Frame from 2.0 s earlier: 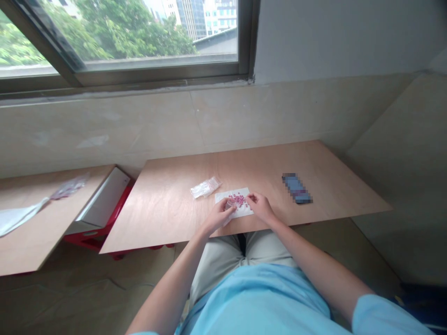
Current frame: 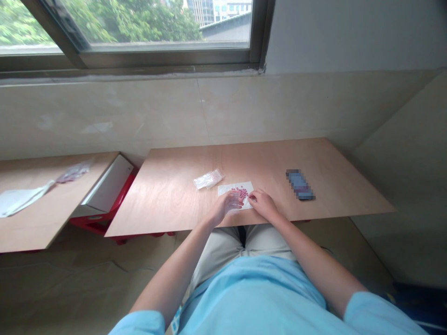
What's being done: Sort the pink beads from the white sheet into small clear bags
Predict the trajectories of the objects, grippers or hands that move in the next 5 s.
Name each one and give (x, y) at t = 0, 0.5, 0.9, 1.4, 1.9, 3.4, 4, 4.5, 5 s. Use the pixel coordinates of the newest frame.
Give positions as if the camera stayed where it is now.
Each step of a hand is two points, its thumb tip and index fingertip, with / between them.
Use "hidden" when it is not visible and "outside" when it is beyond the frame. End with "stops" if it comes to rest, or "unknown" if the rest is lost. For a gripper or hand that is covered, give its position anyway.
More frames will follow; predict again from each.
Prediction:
left hand: (234, 196)/(241, 194) (243, 206)/(246, 202) (245, 206)/(244, 201) (241, 200)/(240, 196) (239, 198)/(238, 195) (234, 195)/(232, 193) (233, 195)/(232, 192) (241, 204)/(240, 199) (233, 195)/(231, 191)
right hand: (251, 199)/(250, 199) (244, 193)/(242, 193) (249, 196)/(248, 198) (247, 203)/(243, 202) (246, 204)/(243, 201) (247, 203)/(244, 198) (245, 206)/(243, 205) (247, 189)/(247, 192) (245, 203)/(244, 202)

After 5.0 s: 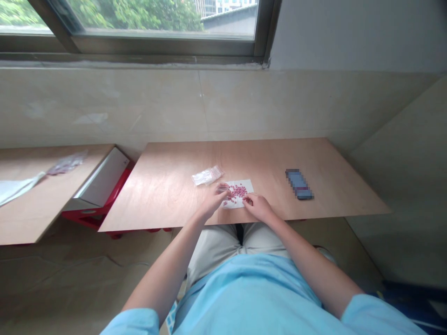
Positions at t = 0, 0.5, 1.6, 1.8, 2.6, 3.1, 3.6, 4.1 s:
small clear bag with pink beads: (227, 196) (227, 197) (236, 200) (237, 201) (236, 205) (239, 201) stops
left hand: (232, 193)/(230, 188) (231, 192)/(230, 189) (242, 202)/(243, 196) (241, 199)/(243, 197) stops
right hand: (244, 201)/(242, 200) (238, 206)/(236, 202) (241, 193)/(238, 191) (242, 196)/(240, 196) (243, 197)/(243, 200) stops

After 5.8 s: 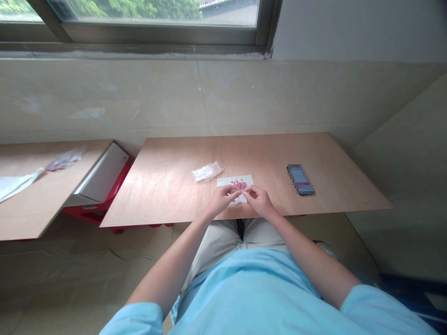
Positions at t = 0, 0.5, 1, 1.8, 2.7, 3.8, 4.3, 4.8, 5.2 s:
small clear bag with pink beads: (240, 196) (239, 195) (239, 198) (239, 197) (239, 199) (236, 199) (234, 198) (244, 180) (254, 172)
left hand: (241, 191)/(241, 193) (237, 188)/(237, 191) (241, 193)/(240, 196) (241, 192)/(240, 194) (242, 192)/(238, 197) (237, 191)/(235, 195) (234, 186)/(233, 190) (233, 183)/(228, 179) (223, 182)/(225, 181)
right hand: (245, 193)/(245, 195) (247, 191)/(246, 193) (243, 195)/(242, 196) (243, 194)/(243, 195) (242, 193)/(245, 197) (239, 191)/(250, 199) (242, 192)/(246, 199) (252, 176)/(251, 177) unknown

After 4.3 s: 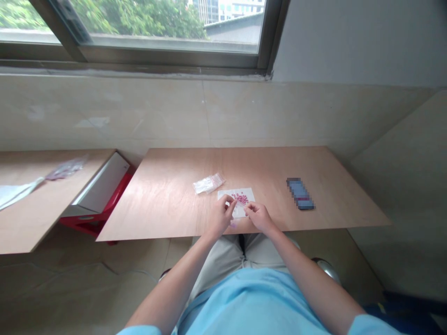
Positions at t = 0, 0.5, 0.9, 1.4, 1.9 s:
small clear bag with pink beads: (237, 214) (247, 196) (257, 187) (267, 178) (267, 178)
small empty clear bag: hidden hidden hidden (206, 182) (219, 203)
left hand: (237, 202)/(235, 205) (235, 198)/(231, 193) (226, 196)/(227, 196) (213, 188)/(208, 177) (227, 205)/(224, 197)
right hand: (245, 207)/(248, 214) (254, 190)/(253, 192) unknown

